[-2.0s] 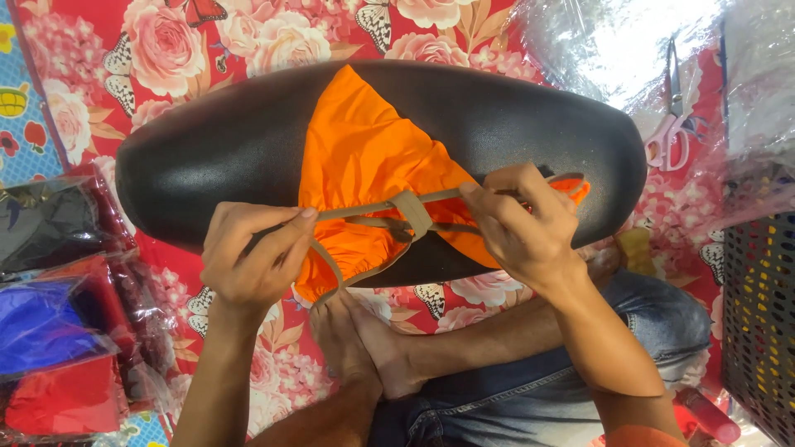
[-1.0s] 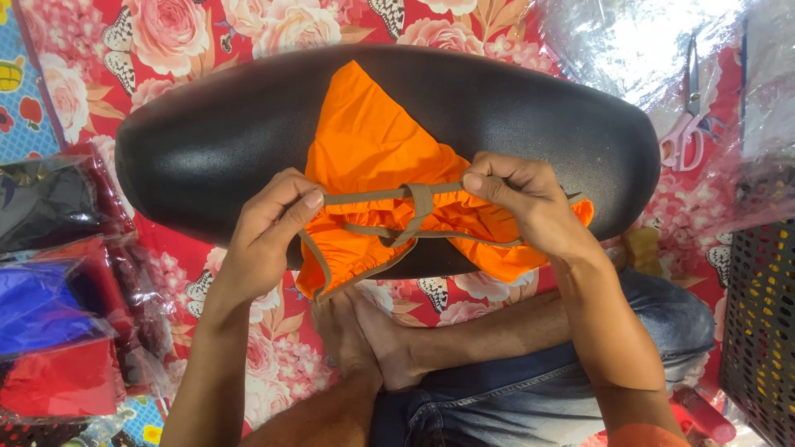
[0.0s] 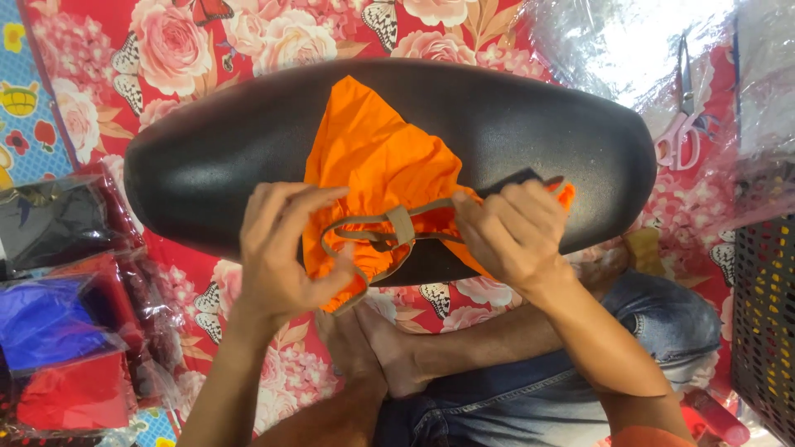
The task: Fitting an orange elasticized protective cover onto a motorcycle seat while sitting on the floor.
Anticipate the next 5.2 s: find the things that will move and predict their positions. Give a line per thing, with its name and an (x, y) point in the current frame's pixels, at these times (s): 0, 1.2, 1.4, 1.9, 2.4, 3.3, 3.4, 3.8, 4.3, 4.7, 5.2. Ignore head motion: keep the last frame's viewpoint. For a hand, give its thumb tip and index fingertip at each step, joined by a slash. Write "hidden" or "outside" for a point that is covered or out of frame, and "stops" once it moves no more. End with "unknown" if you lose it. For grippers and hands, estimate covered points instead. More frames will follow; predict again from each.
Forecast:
orange seat cover with tan elastic trim: (391, 186) (385, 184) (381, 182) (379, 186) (377, 184) (369, 189) (367, 188) (369, 190) (367, 191) stops
left hand: (364, 236)/(344, 192) (316, 215)/(326, 220) (304, 214)/(310, 219) (333, 205)/(347, 212) (343, 225)/(356, 215) (350, 210)/(367, 215) (341, 217)/(353, 221) (316, 213)/(319, 224) (320, 208)/(323, 206) (325, 210)/(338, 216) (328, 214)/(334, 224)
right hand: (464, 190)/(466, 212) (546, 163)/(537, 171) (551, 156)/(538, 163) (464, 212)/(459, 222) (454, 203)/(449, 206) (476, 175)/(470, 186) (484, 160)/(479, 172) (486, 181)/(484, 187) (463, 180)/(461, 182) (446, 190)/(437, 212) (454, 177)/(457, 193)

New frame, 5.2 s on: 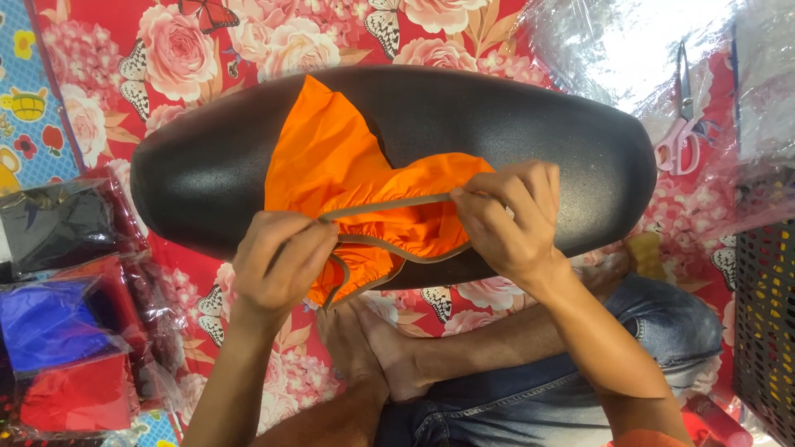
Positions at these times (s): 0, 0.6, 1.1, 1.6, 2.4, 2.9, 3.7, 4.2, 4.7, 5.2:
orange seat cover with tan elastic trim: (364, 195) (367, 190) (379, 188) (368, 196) (364, 195) (375, 185) (402, 192) (392, 189) (400, 191) (399, 192)
left hand: (330, 218)/(336, 228) (343, 212)/(349, 225) (293, 214)/(291, 225) (321, 217)/(328, 215) (348, 241)/(350, 230) (383, 245)/(366, 220) (305, 222)/(307, 234) (252, 206)/(256, 222) (338, 224)/(341, 228) (346, 234)/(344, 223)
right hand: (454, 182)/(458, 198) (473, 206)/(472, 205) (509, 164)/(509, 181) (441, 210)/(441, 197) (442, 214)/(439, 206) (457, 221)/(464, 230) (495, 199)/(493, 207) (509, 168)/(505, 177) (461, 195)/(456, 213) (448, 216)/(443, 205)

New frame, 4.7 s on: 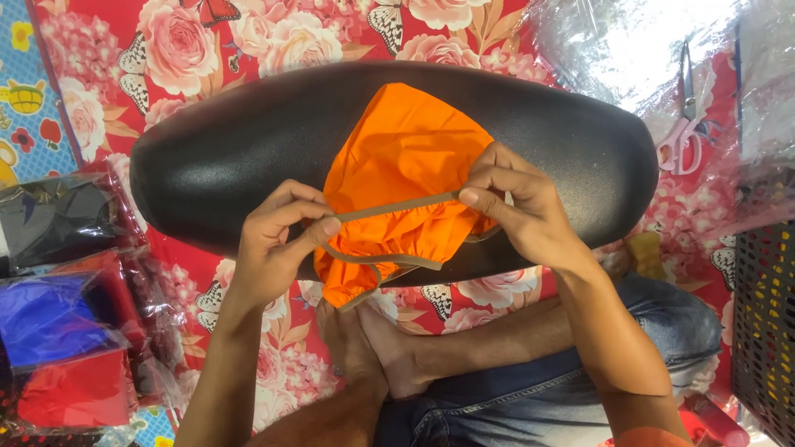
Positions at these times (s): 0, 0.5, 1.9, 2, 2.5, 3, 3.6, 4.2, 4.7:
orange seat cover with tan elastic trim: (401, 186) (401, 187) (383, 225) (376, 222) (376, 210) (389, 206) (391, 207) (393, 202) (380, 200)
left hand: (338, 219)/(341, 223) (347, 229)/(345, 218) (298, 243)/(302, 252) (302, 244)/(304, 251) (254, 234)/(265, 246) (316, 233)/(329, 239) (316, 229)/(324, 228) (367, 218)/(365, 216) (357, 203)/(354, 203)
right hand: (463, 190)/(457, 209) (449, 212)/(445, 201) (460, 211)/(453, 221) (457, 208)/(452, 213) (479, 173)/(481, 190) (436, 214)/(429, 215) (443, 211)/(440, 204) (413, 246)/(411, 207) (451, 227)/(429, 200)

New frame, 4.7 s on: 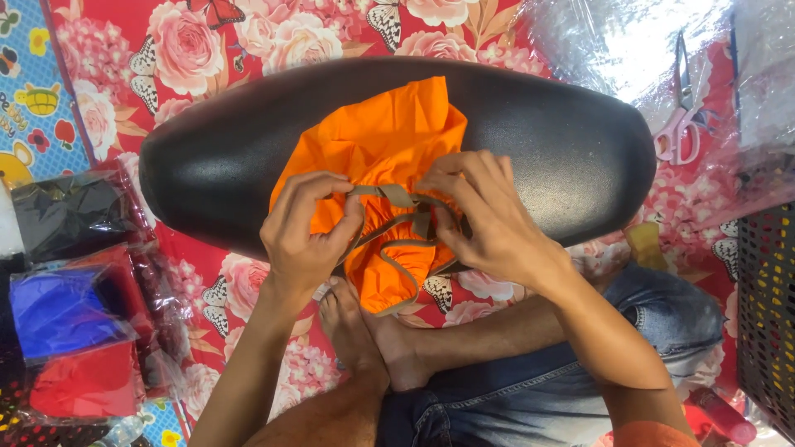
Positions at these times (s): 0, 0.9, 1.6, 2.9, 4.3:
orange seat cover with tan elastic trim: (376, 184) (403, 170) (401, 167) (402, 188) (395, 170)
left hand: (354, 187)/(351, 186) (319, 177)/(331, 178) (332, 189)/(342, 184) (321, 207)/(335, 196) (370, 174)/(378, 185)
right hand: (446, 210)/(423, 183) (532, 142)/(500, 143) (467, 165)/(456, 169) (482, 157)/(471, 176) (481, 157)/(472, 177)

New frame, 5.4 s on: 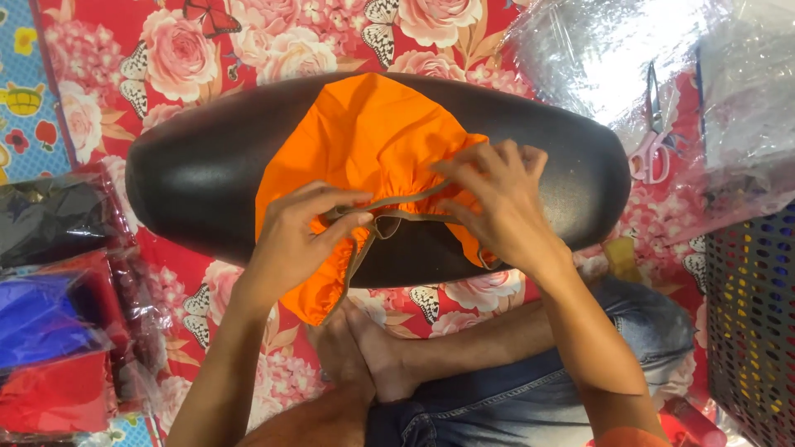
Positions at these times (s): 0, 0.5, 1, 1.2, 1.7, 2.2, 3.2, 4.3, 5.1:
orange seat cover with tan elastic trim: (363, 176) (368, 206) (330, 335) outside outside hidden (257, 324) (339, 219) (363, 211)
left hand: (364, 211)/(365, 199) (328, 203)/(340, 217) (271, 265)/(255, 251) (262, 344)/(230, 373) unknown
right hand: (441, 192)/(443, 179) (449, 192)/(437, 198) (401, 280)/(393, 297) outside unknown

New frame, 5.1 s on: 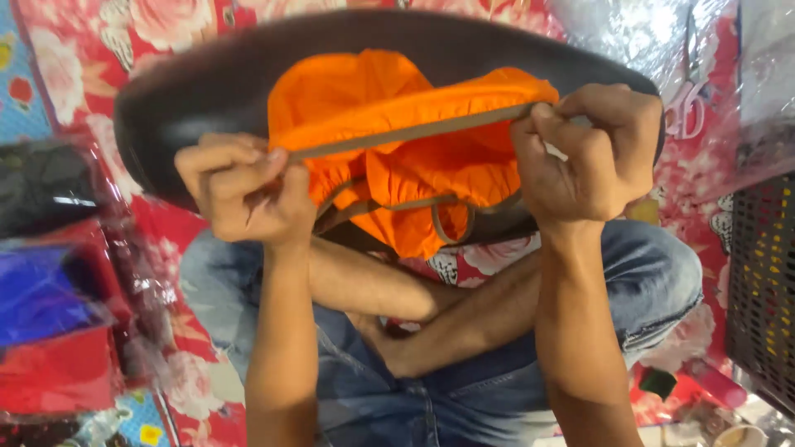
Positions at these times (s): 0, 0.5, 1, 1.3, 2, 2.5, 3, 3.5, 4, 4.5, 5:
orange seat cover with tan elastic trim: (404, 149) (425, 175) (408, 169) (388, 155) (377, 176) (353, 169) (332, 177) (333, 175) (355, 178) (366, 178) (337, 177)
left hand: (275, 147)/(277, 165) (406, 153)/(406, 155) (269, 140)/(249, 145) (178, 145)/(181, 151) (265, 142)/(274, 163) (253, 169)/(245, 158) (297, 176)/(291, 180) (228, 181)/(231, 180) (294, 181)/(289, 184) (266, 181)/(276, 192) (294, 199)/(255, 193)
right hand: (560, 91)/(546, 124) (447, 139)/(458, 139) (505, 146)/(495, 150) (557, 88)/(544, 104) (475, 118)/(468, 130) (443, 144)/(477, 120) (378, 158)/(378, 174) (417, 143)/(409, 157) (397, 167)/(405, 164) (440, 122)/(447, 164) (403, 149)/(408, 163)

